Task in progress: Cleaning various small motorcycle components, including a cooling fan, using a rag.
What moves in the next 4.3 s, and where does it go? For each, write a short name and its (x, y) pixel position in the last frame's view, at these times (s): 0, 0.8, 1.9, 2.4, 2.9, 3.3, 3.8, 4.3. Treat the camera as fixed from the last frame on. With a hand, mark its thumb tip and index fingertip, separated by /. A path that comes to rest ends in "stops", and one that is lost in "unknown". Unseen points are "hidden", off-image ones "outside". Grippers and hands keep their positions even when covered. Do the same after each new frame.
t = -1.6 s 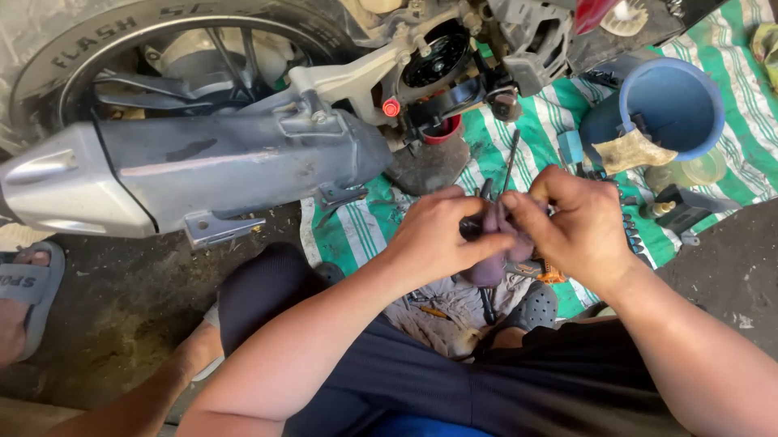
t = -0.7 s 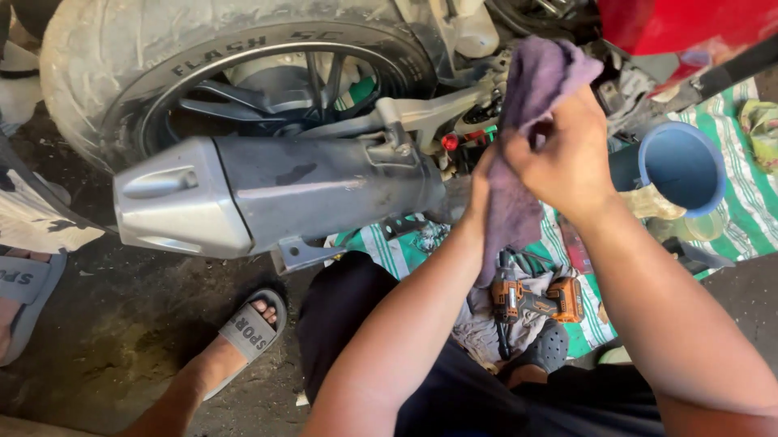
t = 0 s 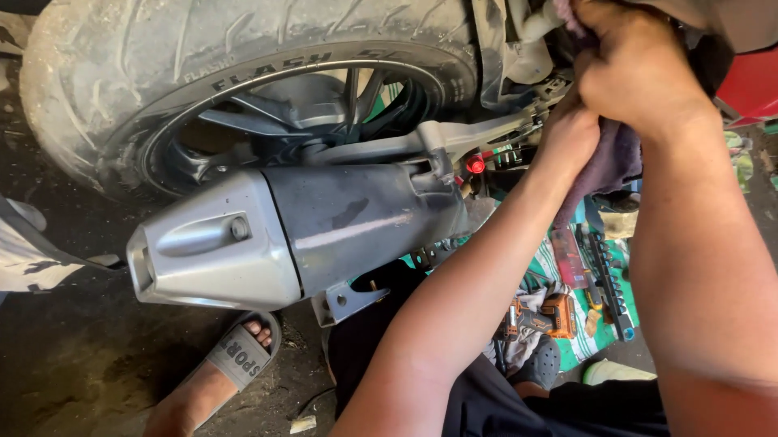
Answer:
purple rag: (604, 158) (603, 154) (599, 99) (596, 107) (590, 85) (587, 86) (558, 94) (543, 135)
left hand: (594, 106)/(605, 79) (613, 93)/(616, 62) (582, 86)/(583, 75) (600, 87)/(607, 84) (573, 88)/(585, 77) (582, 91)/(595, 84) (556, 107)/(571, 103) (557, 135)/(569, 141)
right hand: (598, 63)/(575, 33) (564, 30)/(561, 26) (620, 66)/(623, 18) (582, 32)/(593, 44) (585, 13)/(577, 14) (550, 14)/(560, 32) (562, 22)/(565, 18) (546, 77)/(543, 69)

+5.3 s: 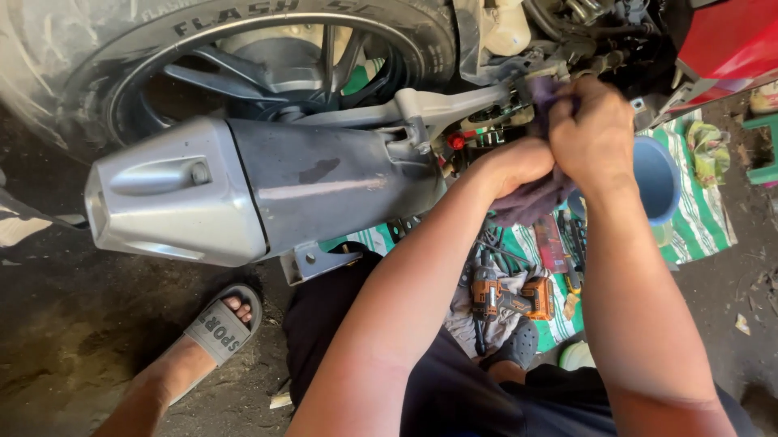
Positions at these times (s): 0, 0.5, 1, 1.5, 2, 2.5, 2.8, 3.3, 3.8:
purple rag: (537, 182) (505, 245) (492, 251) (490, 249) (486, 248) (487, 245) (488, 248) (546, 246) (584, 240)
left hand: (564, 165)/(571, 180) (511, 232)/(492, 233) (490, 249)/(469, 241) (491, 234)/(478, 237) (496, 240)/(480, 237) (504, 242)/(491, 232) (512, 249)/(493, 232) (565, 213)/(559, 224) (565, 202)/(568, 208)
right hand: (569, 105)/(557, 97) (536, 204)/(534, 185) (495, 51)/(492, 23) (485, 52)/(494, 11) (505, 29)/(514, 34) (494, 14)/outside (519, 90)/(511, 66) (574, 270)/(600, 203) (588, 271)/(627, 268)

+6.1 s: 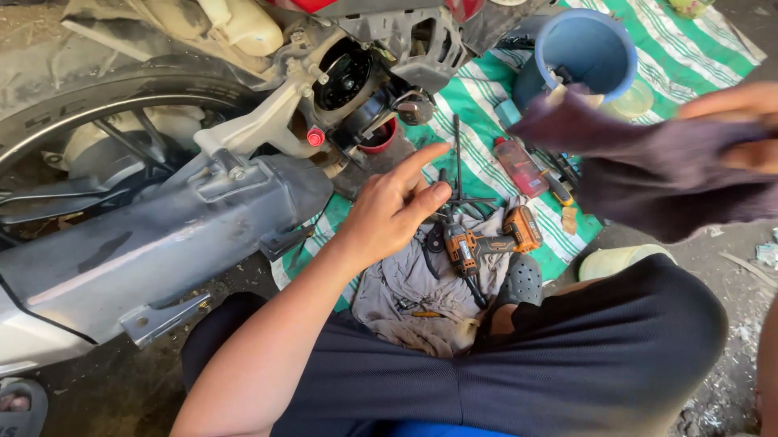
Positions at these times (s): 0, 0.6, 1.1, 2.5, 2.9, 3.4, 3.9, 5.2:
purple rag: hidden (440, 242) (416, 186) (428, 225) (455, 227) (427, 234) (465, 237) (429, 267)
small black cylindrical part: hidden (425, 255) (453, 214) (491, 203) (492, 233) (491, 254) hidden (530, 297)
left hand: (447, 193)/(450, 149) (450, 218)/(447, 240) (425, 184)/(433, 196) (424, 221)/(418, 237) (459, 240)/(449, 241) (427, 222)/(420, 236) (468, 254)/(474, 242) (445, 225)/(450, 235)

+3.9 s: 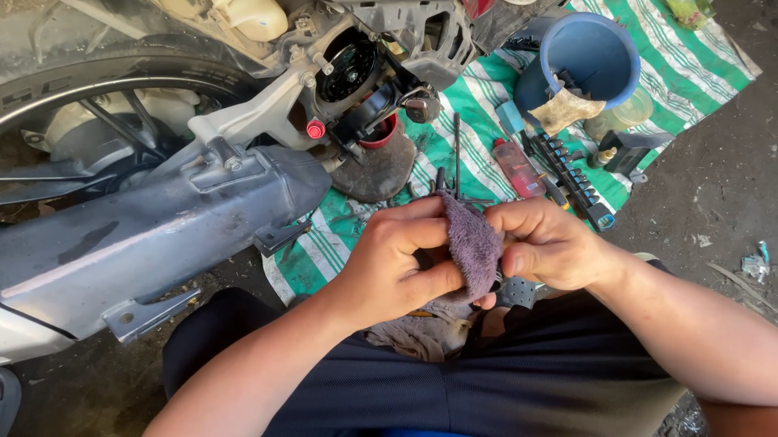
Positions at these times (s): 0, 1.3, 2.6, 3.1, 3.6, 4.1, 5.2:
purple rag: (472, 246) (428, 273) (436, 306) (435, 307) (436, 306) (432, 311) (446, 315)
left hand: (474, 264)/(482, 252) (448, 230)/(452, 240) (477, 283)/(462, 292) (472, 283)/(462, 290) (467, 279)/(463, 287) (463, 290)/(454, 296) (483, 293)/(485, 295)
right hand: (510, 270)/(485, 268) (553, 326)/(491, 294) unknown

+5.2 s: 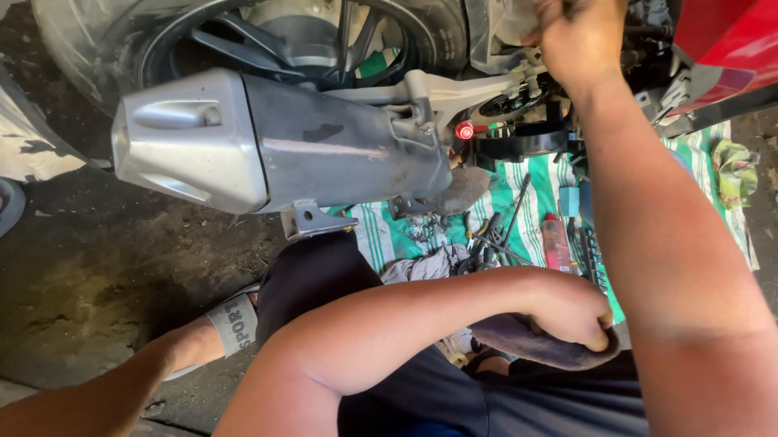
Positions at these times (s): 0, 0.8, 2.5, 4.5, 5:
purple rag: (537, 344) (508, 328) (508, 319) (498, 316) (495, 316)
left hand: (597, 340)/(579, 342) (561, 320)/(542, 320) (564, 312)/(551, 309) (555, 305)/(532, 307) (546, 304)/(530, 308)

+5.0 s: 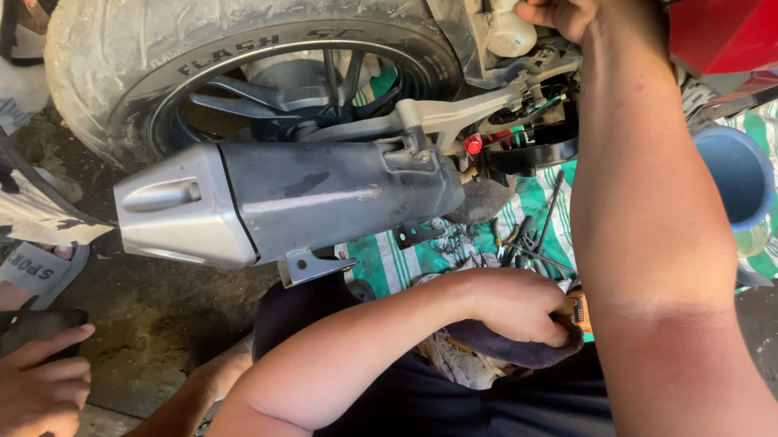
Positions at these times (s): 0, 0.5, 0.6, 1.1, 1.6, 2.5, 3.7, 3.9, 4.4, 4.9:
purple rag: (513, 347) (518, 355) (521, 352) (516, 359) (513, 353) (566, 362) (717, 258) (777, 160) (701, 101) (753, 145)
white plastic cooling fan: hidden hidden hidden hidden (734, 89) (734, 89) (734, 89) (734, 89) (698, 69) outside
left hand: (567, 337)/(554, 336) (577, 346)/(563, 342) (574, 351)/(563, 347) (564, 358)/(570, 355) (556, 353)/(543, 352) (581, 323)/(598, 321) (591, 336)/(564, 297) (513, 343)/(494, 299) (463, 337)/(450, 317) (543, 379)/(518, 328)

